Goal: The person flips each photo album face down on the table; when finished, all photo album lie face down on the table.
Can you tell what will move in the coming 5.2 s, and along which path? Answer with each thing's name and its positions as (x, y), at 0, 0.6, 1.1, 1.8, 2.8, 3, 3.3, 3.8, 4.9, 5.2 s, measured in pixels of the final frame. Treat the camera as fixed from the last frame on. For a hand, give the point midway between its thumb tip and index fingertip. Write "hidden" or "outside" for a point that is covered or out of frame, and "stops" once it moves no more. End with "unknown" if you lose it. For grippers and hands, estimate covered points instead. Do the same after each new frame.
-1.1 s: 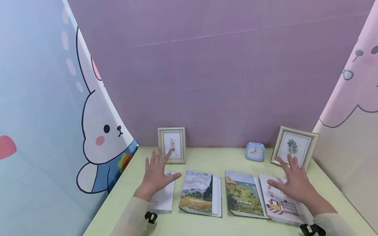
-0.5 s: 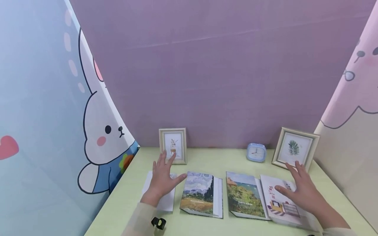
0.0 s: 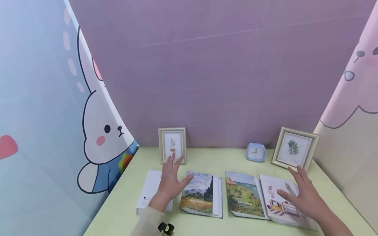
left hand: (187, 165) (205, 172) (226, 181) (241, 184) (254, 187) (256, 188) (257, 189) (261, 193) (267, 200) (268, 201)
right hand: (284, 180) (285, 185) (286, 188) (288, 192) (292, 203) (292, 204) (291, 205) (293, 206) (294, 211) (294, 212)

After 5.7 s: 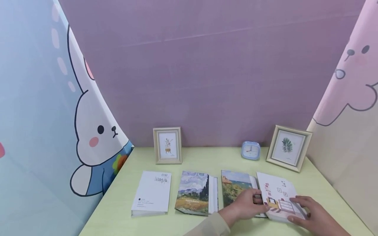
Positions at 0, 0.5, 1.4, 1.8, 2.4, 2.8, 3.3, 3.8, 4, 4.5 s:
white photo album with room illustration and peach spine: (281, 197) (281, 196) (280, 194) (279, 193) (277, 192) (276, 190) (275, 188) (277, 187) (278, 187) (281, 187)
left hand: (265, 201) (266, 201) (270, 195) (270, 192) (271, 192) (271, 191) (272, 191) (273, 190) (274, 192) (276, 196)
right hand: (288, 208) (289, 208) (287, 204) (285, 201) (280, 196) (279, 193) (280, 189) (283, 188) (286, 188) (291, 188)

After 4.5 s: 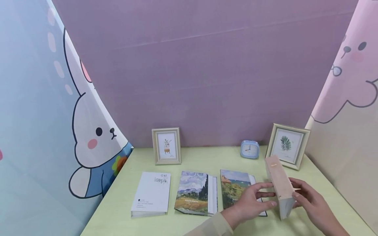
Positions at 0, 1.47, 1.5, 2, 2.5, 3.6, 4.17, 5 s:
white photo album with room illustration and peach spine: (280, 186) (283, 187) (283, 187) (285, 189) (288, 192) (289, 196) stops
left hand: (274, 194) (279, 202) (279, 202) (281, 209) (284, 217) (286, 221) (286, 221) (278, 206)
right hand: (290, 186) (297, 186) (297, 186) (302, 189) (307, 191) (313, 200) (312, 204) (303, 194)

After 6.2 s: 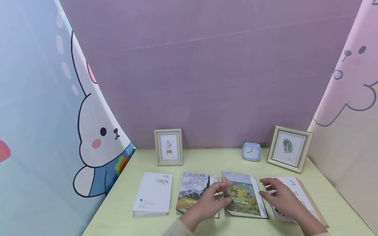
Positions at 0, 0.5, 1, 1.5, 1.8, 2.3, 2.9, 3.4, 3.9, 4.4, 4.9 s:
green photo album with coastal painting cover: (243, 195) (243, 195) (243, 195) (243, 195) (242, 195) (242, 194) (239, 193) (237, 193) (236, 192) stops
left hand: (230, 191) (226, 192) (226, 195) (225, 198) (224, 198) (224, 196) (223, 194) (223, 192) stops
right hand: (258, 187) (246, 189) (244, 194) (245, 198) (245, 199) (245, 198) (241, 198) (239, 196) (236, 196) stops

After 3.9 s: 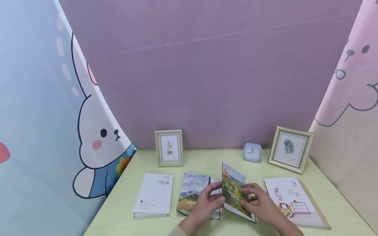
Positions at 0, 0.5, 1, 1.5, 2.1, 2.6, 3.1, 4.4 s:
left hand: (222, 190) (222, 191) (223, 192) (224, 192) (226, 196) (226, 197) (228, 195) (234, 199)
right hand: (237, 197) (237, 195) (236, 195) (236, 193) (238, 190) (240, 190) (245, 186) (253, 185)

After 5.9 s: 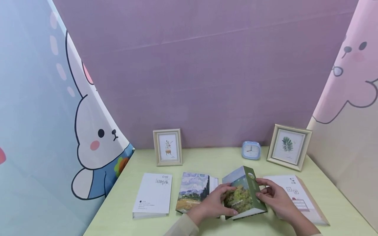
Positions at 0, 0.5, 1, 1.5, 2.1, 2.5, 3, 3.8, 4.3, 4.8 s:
left hand: (236, 200) (238, 201) (238, 201) (238, 203) (238, 204) (238, 204) (234, 196) (209, 188) (191, 187) (182, 185)
right hand: (255, 187) (256, 189) (257, 191) (258, 196) (257, 199) (257, 197) (254, 192) (232, 187) (221, 185) (212, 187)

